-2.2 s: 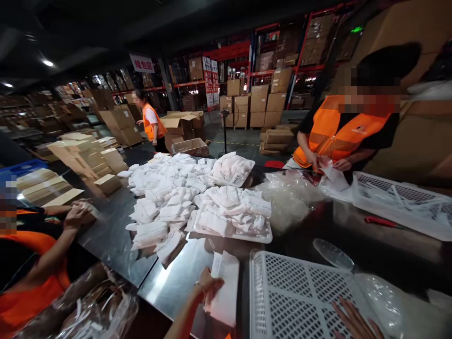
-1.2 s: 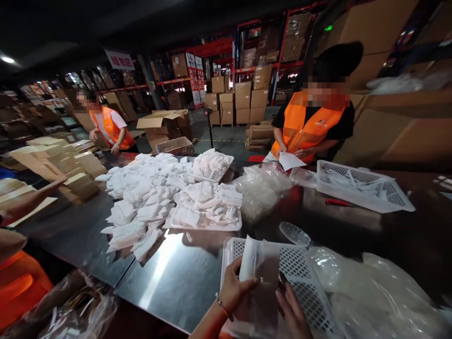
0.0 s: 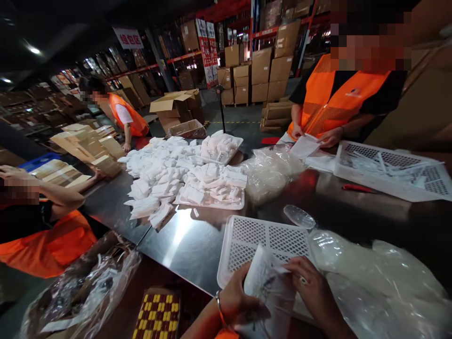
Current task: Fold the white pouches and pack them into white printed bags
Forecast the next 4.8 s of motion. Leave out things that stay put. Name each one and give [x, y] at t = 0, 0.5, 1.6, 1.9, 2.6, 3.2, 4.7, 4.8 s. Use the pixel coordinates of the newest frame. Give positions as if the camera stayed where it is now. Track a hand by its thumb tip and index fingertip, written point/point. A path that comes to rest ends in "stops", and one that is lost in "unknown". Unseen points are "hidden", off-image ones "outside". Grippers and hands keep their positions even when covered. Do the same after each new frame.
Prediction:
stack of white printed bags: [267, 292] [270, 289] [279, 266] [281, 266] [271, 261] [266, 260] stops
left hand: [268, 310]/[265, 266] [265, 300]/[270, 263] [275, 278]/[267, 269] [270, 280]/[266, 261] [259, 270]/[257, 262] [259, 270]/[252, 257] [261, 260]/[254, 275] [257, 263]/[254, 274]
right hand: [284, 271]/[280, 267] [272, 291]/[281, 295] unknown

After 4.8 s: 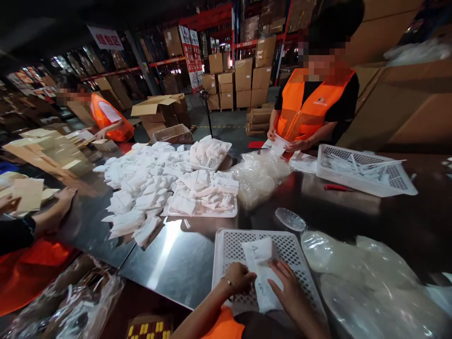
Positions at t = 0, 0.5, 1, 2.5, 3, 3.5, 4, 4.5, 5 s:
stack of white printed bags: [263, 273] [263, 274] [263, 271] [267, 276] [270, 284] [269, 284] [268, 286] [268, 280] [264, 277]
left hand: [254, 274]/[252, 286] [247, 271]/[253, 272] [252, 268]/[257, 273] [247, 249]/[248, 238] [256, 266]/[253, 248] [260, 257]/[253, 252] [260, 257]/[253, 254] [258, 272]/[253, 243] unknown
right hand: [271, 277]/[268, 263] [267, 285]/[262, 271] [267, 289]/[260, 272] [260, 263]/[257, 264] [262, 279]/[258, 274] [258, 276]/[256, 278] [260, 282]/[262, 288] [261, 270]/[258, 276] [257, 270]/[252, 275]

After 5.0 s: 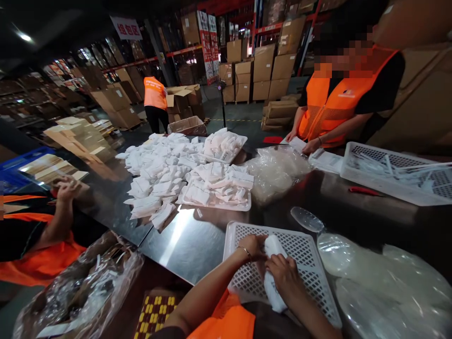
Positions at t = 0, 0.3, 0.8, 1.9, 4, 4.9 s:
stack of white printed bags: [277, 273] [278, 274] [280, 278] [279, 283] [293, 281] [283, 269]
right hand: [270, 265]/[264, 269] [272, 271]/[266, 275] [270, 271]/[268, 279] [273, 277]/[273, 287] [299, 268]/[300, 280] [278, 270]/[273, 272]

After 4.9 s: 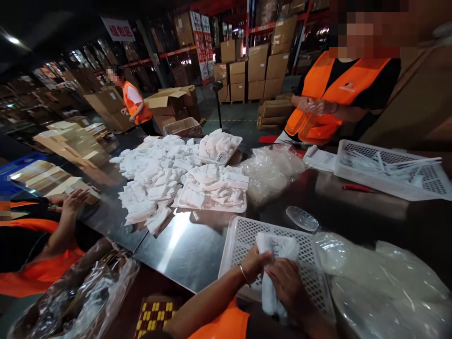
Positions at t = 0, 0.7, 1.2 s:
stack of white printed bags: [277, 271] [274, 282] [276, 285]
left hand: [267, 247]/[273, 250] [268, 266]/[271, 253] [268, 270]/[275, 259]
right hand: [271, 272]/[267, 275] [286, 257]/[286, 245] [300, 256]/[294, 259]

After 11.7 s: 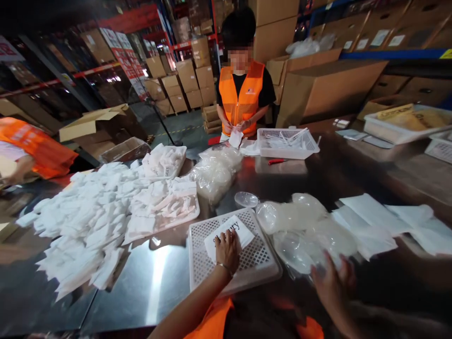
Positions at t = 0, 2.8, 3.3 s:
stack of white printed bags: [229, 239] [221, 256] [228, 267]

